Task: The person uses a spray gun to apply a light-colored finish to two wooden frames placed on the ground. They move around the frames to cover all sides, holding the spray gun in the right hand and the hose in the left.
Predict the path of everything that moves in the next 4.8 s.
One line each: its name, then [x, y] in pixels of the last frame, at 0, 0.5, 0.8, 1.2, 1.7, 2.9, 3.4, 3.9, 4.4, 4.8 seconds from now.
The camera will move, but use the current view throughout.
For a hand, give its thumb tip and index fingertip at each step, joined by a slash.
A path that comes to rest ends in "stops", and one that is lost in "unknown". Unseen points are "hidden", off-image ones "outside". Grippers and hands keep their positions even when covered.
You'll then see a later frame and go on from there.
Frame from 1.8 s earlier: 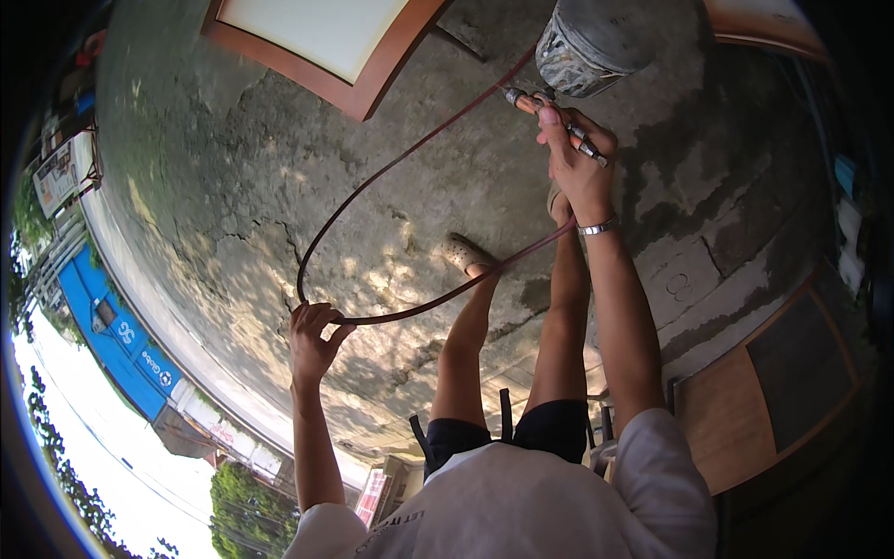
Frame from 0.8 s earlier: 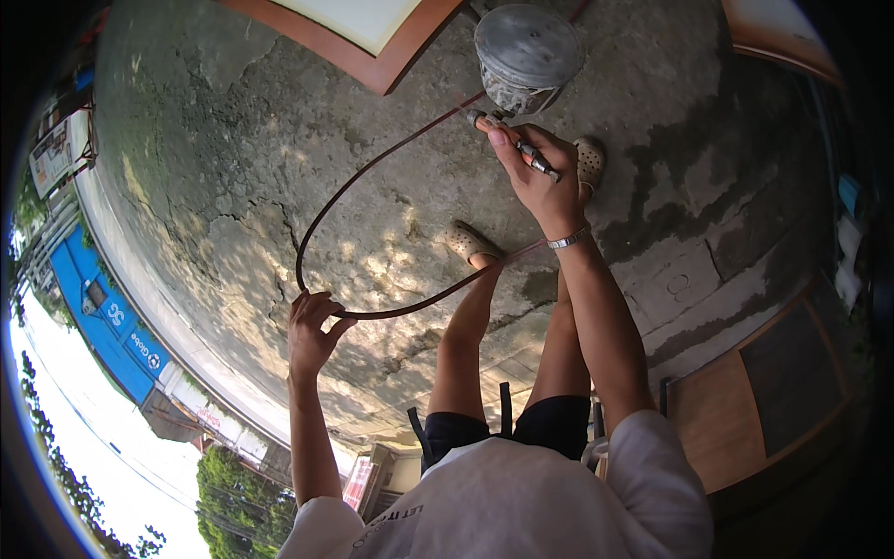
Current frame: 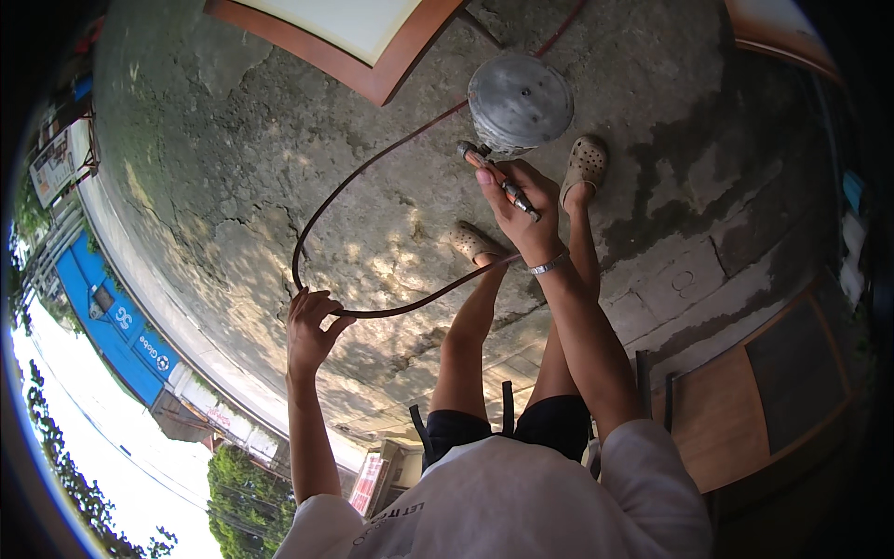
metal spray gun with paint cup: [506, 141] [571, 63] [656, 4] hidden outside [516, 135] [586, 106] [603, 58] hidden hidden
dark red air hose: [296, 266] [305, 257] [312, 241] [341, 223] [339, 227] [303, 287] [301, 287] [303, 275] [343, 237] [347, 225]
left hand: [352, 319]/[337, 309] [364, 312]/[348, 303] [376, 296]/[360, 290] [407, 277]/[390, 271] [409, 282]/[392, 276] [361, 336]/[346, 327] [358, 333]/[342, 323] [366, 328]/[350, 319] [407, 288]/[391, 281] [408, 277]/[393, 271]
right hand: [476, 174]/[480, 164] [537, 92]/[540, 91] [627, 13]/[616, 14] unknown

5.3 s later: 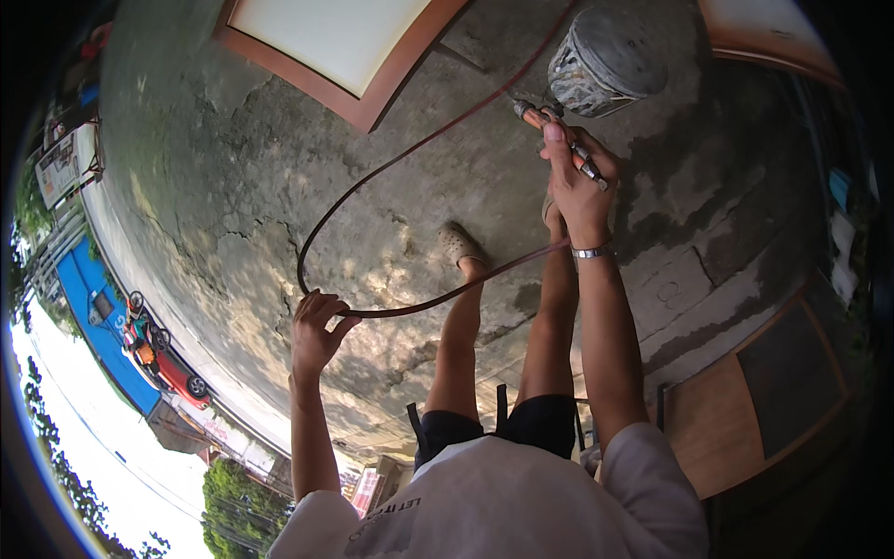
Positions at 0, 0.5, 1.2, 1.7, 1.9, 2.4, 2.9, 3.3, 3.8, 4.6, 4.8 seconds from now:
metal spray gun with paint cup: [577, 98] [458, 188] [499, 137] [501, 124] [566, 61] outside outside [658, 13] hidden [508, 133] [447, 186]
dark red air hose: [300, 268] [302, 286] [299, 288] [301, 278] [308, 264] [327, 222] [342, 223] [315, 242] [336, 254] [283, 266] [282, 270]
left hand: [358, 318]/[344, 310] [356, 338]/[343, 328] [351, 335]/[338, 326] [355, 329]/[343, 319] [364, 316]/[351, 306] [392, 275]/[378, 267] [407, 274]/[392, 268] [395, 300]/[378, 292] [409, 295]/[393, 289] [333, 316]/[322, 306] [330, 322]/[319, 310]
right hand: [547, 124]/[543, 124] [443, 225]/[450, 224] [469, 165]/[469, 159] [473, 156]/[477, 153] [535, 83]/[533, 82] outside outside [635, 36]/[625, 43] unknown

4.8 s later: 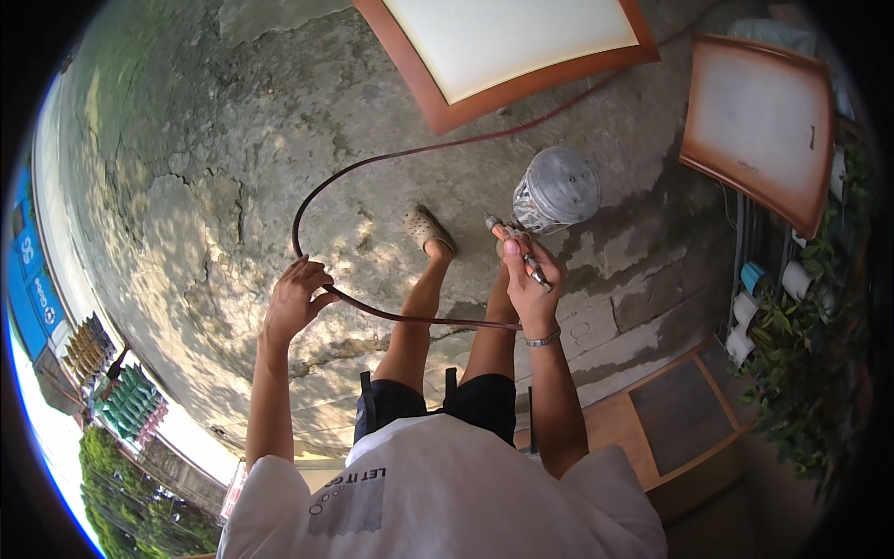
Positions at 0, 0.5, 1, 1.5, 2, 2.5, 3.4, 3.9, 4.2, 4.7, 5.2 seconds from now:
metal spray gun with paint cup: [536, 215] [656, 143] [755, 113] [687, 135] [748, 98] [745, 121] [754, 114] [681, 132] [614, 157] [504, 195] [662, 138]
dark red air hose: [296, 232] [319, 222] [366, 190] [336, 183] [340, 206] [315, 210] [344, 198] [311, 205] [278, 213] [266, 227] [270, 233]
left hand: [338, 299]/[328, 284] [373, 290]/[360, 277] [437, 257]/[420, 245] [399, 260]/[384, 244] [407, 263]/[393, 253] [401, 259]/[384, 246] [391, 263]/[378, 252] [354, 275]/[344, 261] [317, 281]/[305, 264] [298, 295]/[289, 279] [303, 292]/[292, 278]
right hand: [507, 243]/[505, 235] [629, 155]/[616, 159] [736, 107]/[723, 111] [668, 144]/[653, 148] [734, 89]/[717, 101] [723, 115]/[712, 116] [734, 107]/[721, 112] [659, 138]/[645, 143] [582, 175]/[576, 168] [476, 220]/[477, 214] [622, 139]/[613, 143]

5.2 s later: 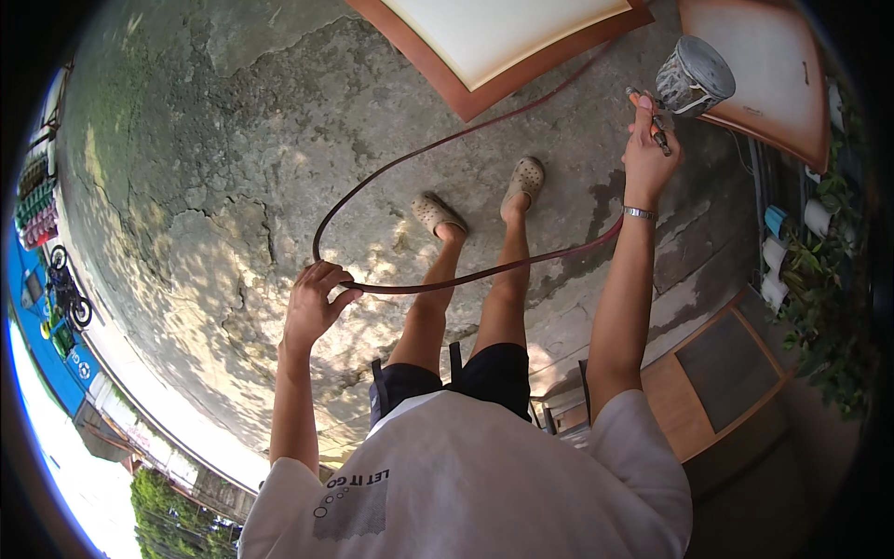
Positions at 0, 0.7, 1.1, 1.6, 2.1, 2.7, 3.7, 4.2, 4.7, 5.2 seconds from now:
metal spray gun with paint cup: [676, 95] [536, 167] [665, 82] [756, 69] [655, 118] [605, 151] [554, 197] [658, 120] [751, 72] [719, 78]
dark red air hose: [317, 240] [308, 233] [337, 221] [397, 191] [346, 203] [328, 227] [321, 230] [346, 215] [403, 192] [393, 176]
left hand: [360, 293]/[347, 280] [349, 298]/[338, 281] [386, 280]/[372, 266] [455, 243]/[442, 233] [401, 270]/[387, 257] [375, 293]/[362, 280] [367, 297]/[354, 284] [397, 281]/[384, 268] [457, 247]/[443, 236] [455, 245]/[440, 231]
right hand: [641, 100]/[633, 106] [514, 194]/[514, 190] [639, 92]/[631, 95] [740, 62]/[726, 65] [633, 134]/[622, 132] [578, 172]/[573, 166] [530, 222]/[528, 215] [635, 132]/[627, 130] [735, 66]/[720, 74] [706, 86]/[692, 89]

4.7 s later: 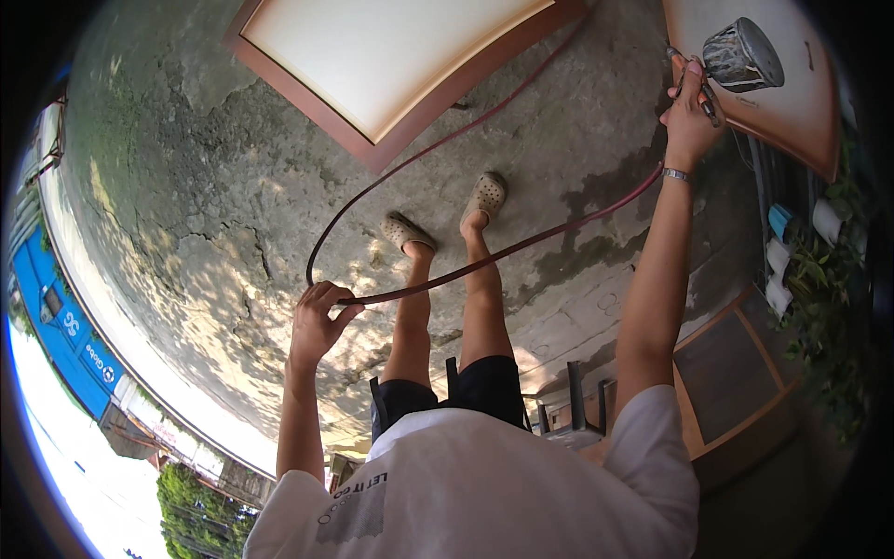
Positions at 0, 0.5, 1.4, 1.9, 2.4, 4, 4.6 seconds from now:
metal spray gun with paint cup: [718, 66] [652, 88] [561, 138] [416, 259] [568, 198] [651, 72] [420, 249]
dark red air hose: [310, 264] [300, 252] [281, 287] [274, 298] [267, 298] [296, 276] [271, 291]
left hand: [361, 307]/[349, 298] [358, 306]/[345, 295] [330, 333]/[317, 324] [317, 346]/[306, 337] [312, 342]/[301, 334] [343, 321]/[332, 311] [312, 340]/[303, 330]
right hand: [691, 60]/[675, 71] [623, 107]/[614, 108] [522, 170]/[525, 160] [401, 292]/[406, 283] [526, 211]/[528, 199] [610, 81]/[606, 93] [404, 282]/[408, 274]

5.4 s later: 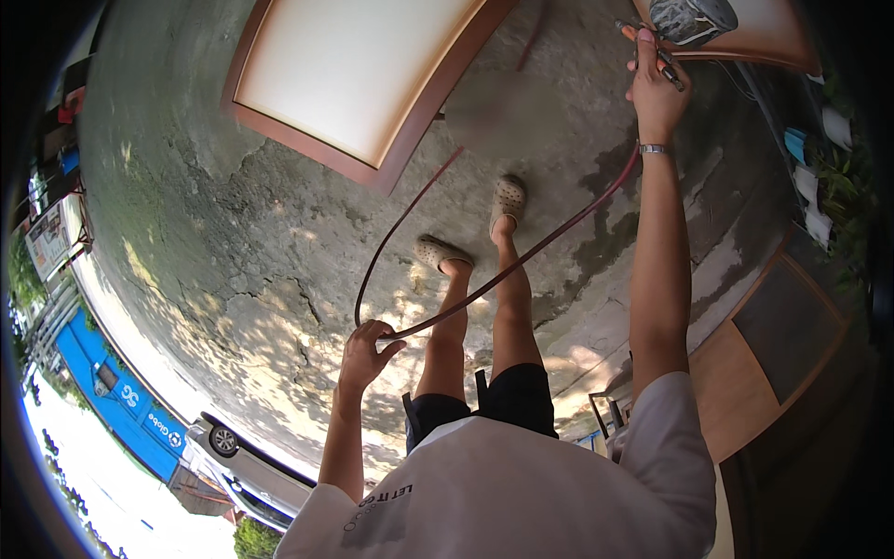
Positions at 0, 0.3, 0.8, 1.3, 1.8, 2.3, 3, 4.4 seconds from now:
metal spray gun with paint cup: [672, 28] [694, 32] [526, 183] [522, 167] [759, 73] hidden hidden hidden
dark red air hose: [359, 302] [385, 294] [340, 292] [347, 326] [401, 332] [461, 352] [555, 324] [592, 144]
left hand: [403, 343]/[390, 333] [414, 331]/[404, 323] [386, 343]/[380, 333] [390, 368]/[382, 359] [459, 356]/[446, 347] [529, 357]/[515, 353] [643, 287]/[619, 285] [673, 71]/[658, 87]
right hand: [641, 31]/[633, 40] [669, 24]/[655, 26] [512, 209]/[513, 213] [511, 189]/[512, 192] [736, 77]/[713, 71] unknown

